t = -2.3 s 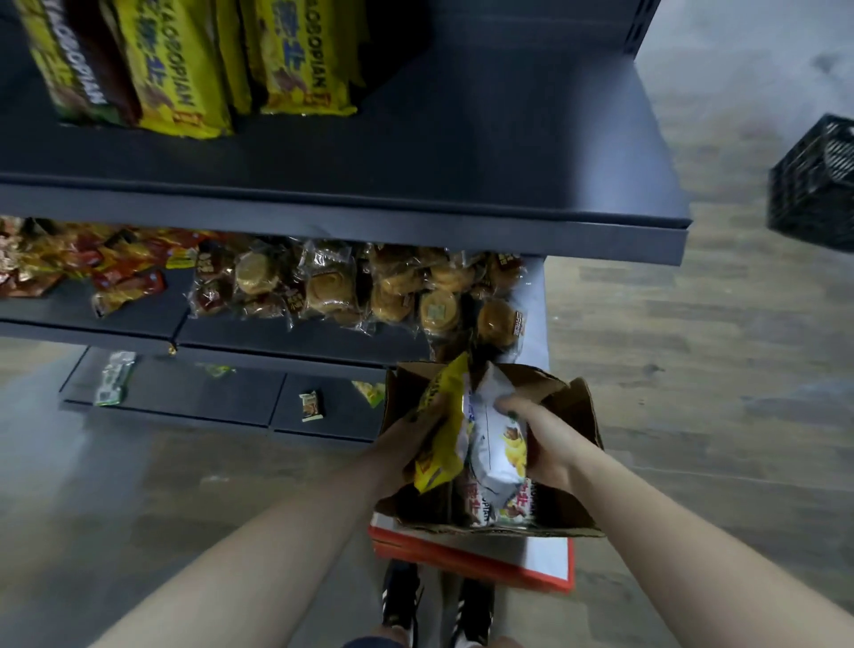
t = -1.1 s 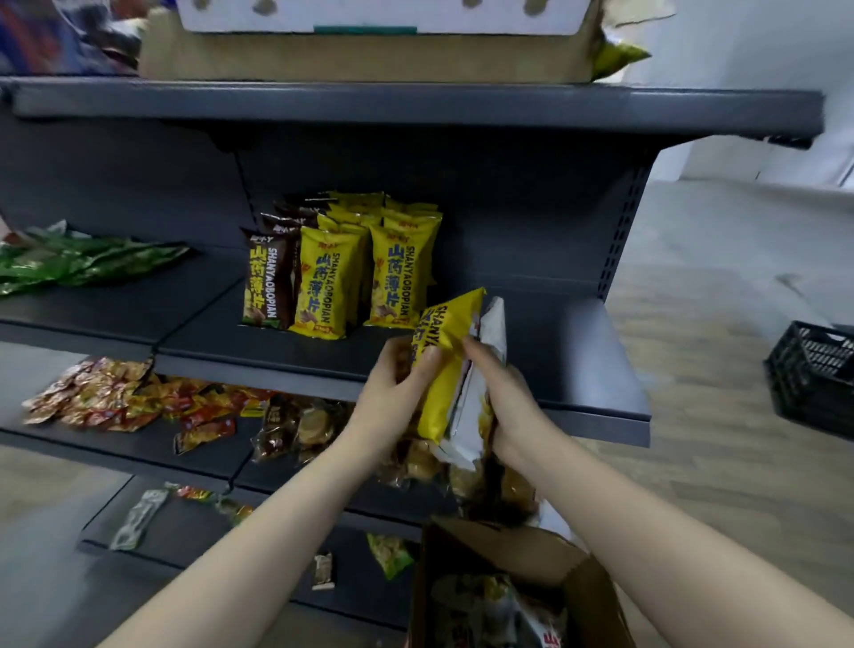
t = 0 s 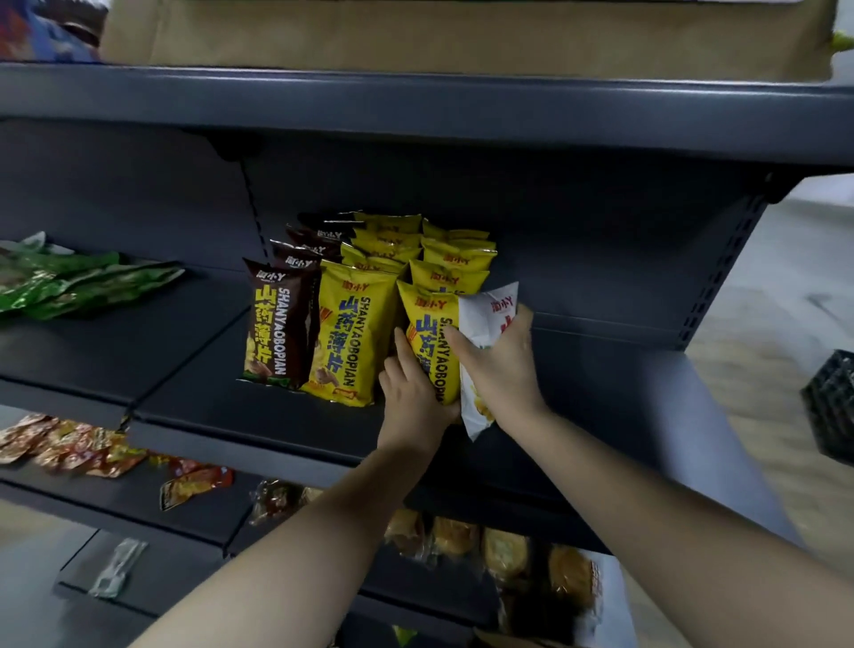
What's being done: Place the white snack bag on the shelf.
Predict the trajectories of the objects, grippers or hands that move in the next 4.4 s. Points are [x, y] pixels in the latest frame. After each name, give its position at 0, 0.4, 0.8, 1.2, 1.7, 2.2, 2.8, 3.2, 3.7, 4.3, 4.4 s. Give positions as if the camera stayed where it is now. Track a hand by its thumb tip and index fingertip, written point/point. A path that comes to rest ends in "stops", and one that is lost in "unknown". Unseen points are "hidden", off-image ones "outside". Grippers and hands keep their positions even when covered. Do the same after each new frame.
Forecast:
white snack bag: [484, 354] [497, 340] [468, 284] [498, 319] [506, 346] [564, 318] [545, 286] [521, 284] [520, 282] [543, 317] [543, 317]
left hand: [472, 389]/[393, 331] [464, 393]/[391, 326] [470, 382]/[399, 324] [471, 364]/[391, 316] [457, 331]/[418, 295] [565, 374]/[527, 314] [529, 319]/[518, 290] [505, 332]/[493, 300] [510, 329]/[494, 304] [552, 382]/[559, 355] [567, 418]/[587, 389]
right hand: [446, 330]/[490, 308] [467, 296]/[512, 293] [428, 301]/[485, 241] [465, 278]/[514, 273] [474, 311]/[520, 301] [534, 281]/[590, 268] [533, 330]/[540, 311] [519, 319]/[531, 313] [522, 326]/[534, 321] [598, 353]/[584, 378] [626, 398]/[606, 417]

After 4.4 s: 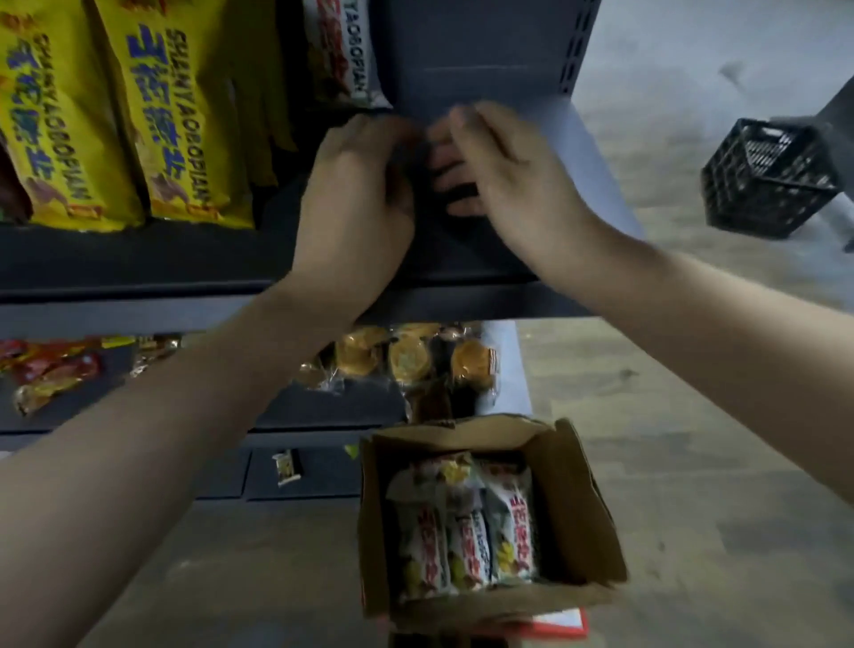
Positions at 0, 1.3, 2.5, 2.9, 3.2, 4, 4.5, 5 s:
white snack bag: hidden hidden hidden [464, 502] [453, 518] [412, 496] [386, 309] [382, 125]
white snack bag: [510, 521] [508, 517] [488, 524] [499, 527] [500, 542] [495, 524] [502, 378] [503, 131]
right hand: [453, 117]/[432, 156] [489, 519]/[509, 513] [456, 477]/[449, 493] [459, 472]/[456, 469] [460, 492]/[454, 490] [423, 400]/[420, 383] [412, 150]/[387, 167] outside

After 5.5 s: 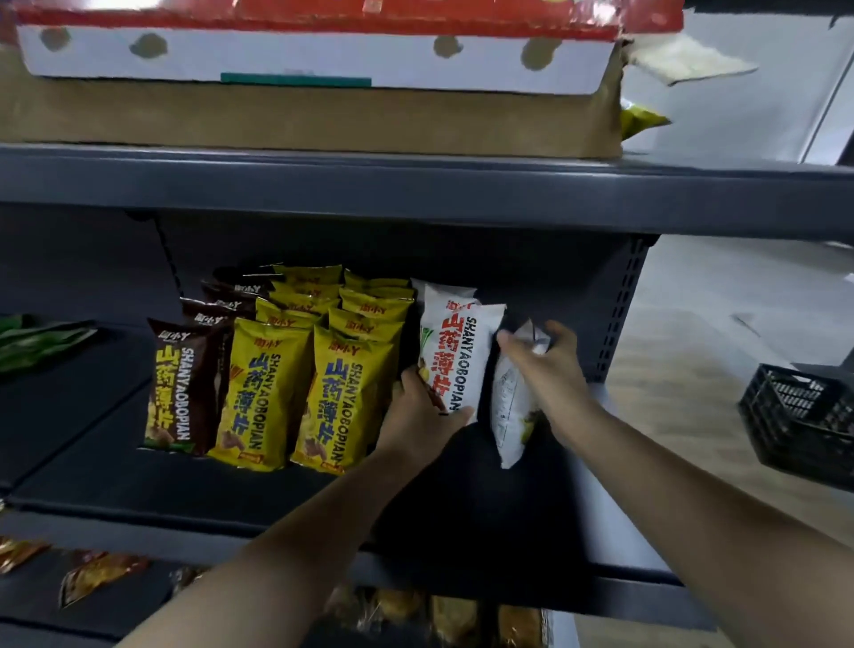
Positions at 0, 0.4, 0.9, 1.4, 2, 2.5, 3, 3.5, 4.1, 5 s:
yellow snack bag: [342, 401] [342, 401] [342, 401] [342, 401] [342, 401] [342, 401] [342, 401] [342, 401] [346, 390] [356, 390]
white snack bag: [458, 358] [447, 354] [438, 343] [442, 306] stops
white snack bag: [516, 394] [490, 387] [489, 382] [485, 357] [443, 358] [440, 360] [444, 354] [437, 358] stops
left hand: [471, 410]/[420, 370] [456, 391]/[427, 384] [448, 380]/[408, 370] [492, 411]/[475, 353] [455, 406]/[408, 346] [463, 408]/[407, 344] [463, 412]/[411, 342] [448, 416]/[416, 362] [373, 422]/[309, 367] [383, 444]/[300, 394]
right hand: [498, 333]/[537, 319] [482, 399]/[499, 382] [473, 389]/[500, 374] [473, 355]/[481, 360] [421, 382]/[434, 367] [463, 315]/[459, 328] [417, 337]/[459, 318] [449, 323]/[472, 297] [355, 328]/[363, 327] [329, 394]/[367, 398]

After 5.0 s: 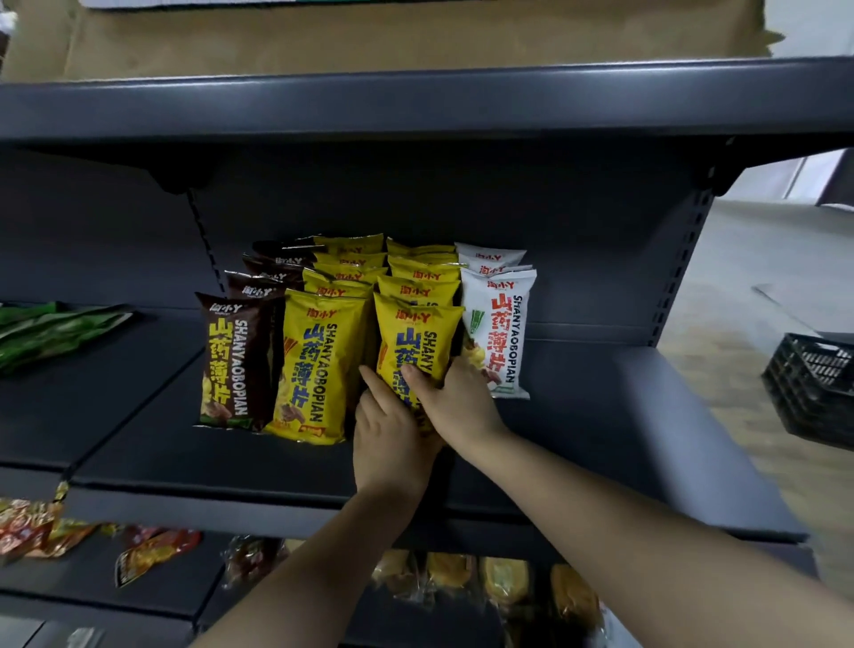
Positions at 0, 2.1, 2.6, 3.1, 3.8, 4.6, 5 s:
right hand: [392, 362]/[423, 368] outside unknown

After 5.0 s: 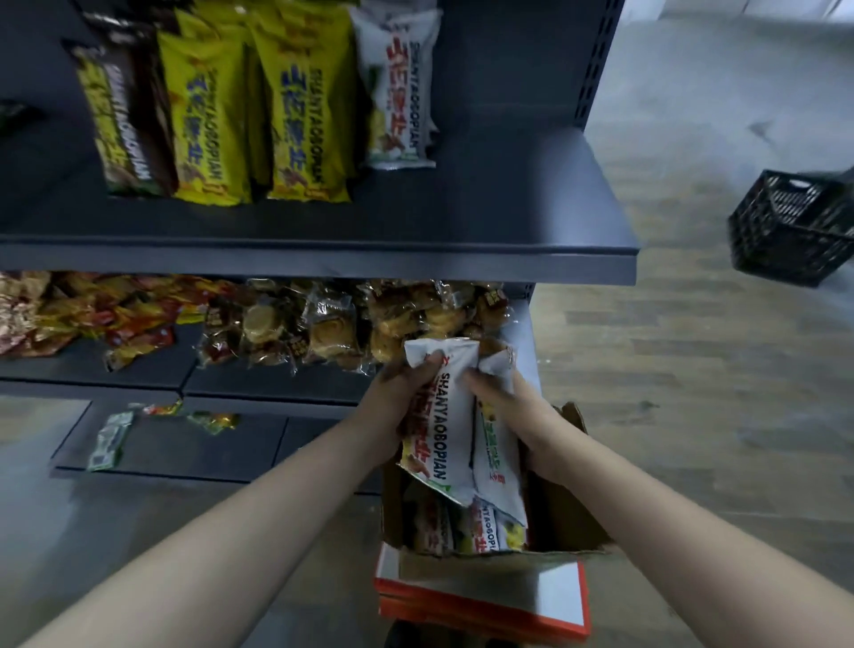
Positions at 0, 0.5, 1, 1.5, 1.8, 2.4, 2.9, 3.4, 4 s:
white snack bag: [440, 418] [456, 317] [478, 212] [401, 120] [396, 102] [385, 97] [395, 106] [387, 34] [387, 34]
white snack bag: [498, 438] [536, 348] [550, 255] [460, 142] [451, 119] [440, 112] [448, 111] [465, 39] [410, 130]
left hand: [444, 359]/[448, 356] [431, 199]/[450, 228] [458, 122]/[460, 167] [375, 67]/[364, 41] [427, 137]/[361, 17] [420, 134]/[359, 37] [433, 160]/[375, 72] [441, 116]/[426, 61] [379, 155]/[384, 93]
right hand: [458, 371]/[448, 367] [489, 248]/[471, 262] [513, 134]/[480, 168] [413, 49]/[414, 63] [417, 45]/[413, 44] [395, 45]/[449, 39] [419, 35]/[461, 36] outside [397, 62]/[412, 62]

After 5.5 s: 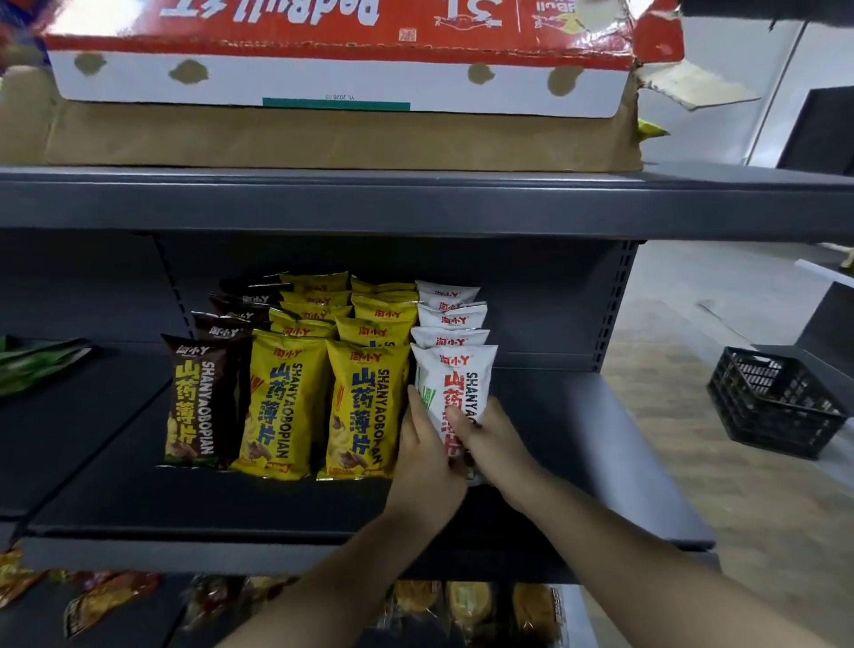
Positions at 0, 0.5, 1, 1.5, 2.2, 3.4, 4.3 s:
yellow snack bag: [364, 409] [364, 409] [359, 401] [376, 395] [374, 400] [410, 435] hidden
white snack bag: [454, 401] [452, 389] [447, 405] [443, 406] [444, 408] [485, 430] hidden
left hand: [464, 447]/[408, 382] [461, 440]/[403, 366] [377, 427]/[331, 383] [403, 414]/[347, 366] [401, 448]/[331, 381] [435, 647]/[440, 590] outside
right hand: [440, 407]/[445, 405] [421, 411]/[462, 373] [424, 413]/[466, 373] [422, 412]/[458, 375] [420, 455]/[449, 389] [543, 532]/[517, 524] outside

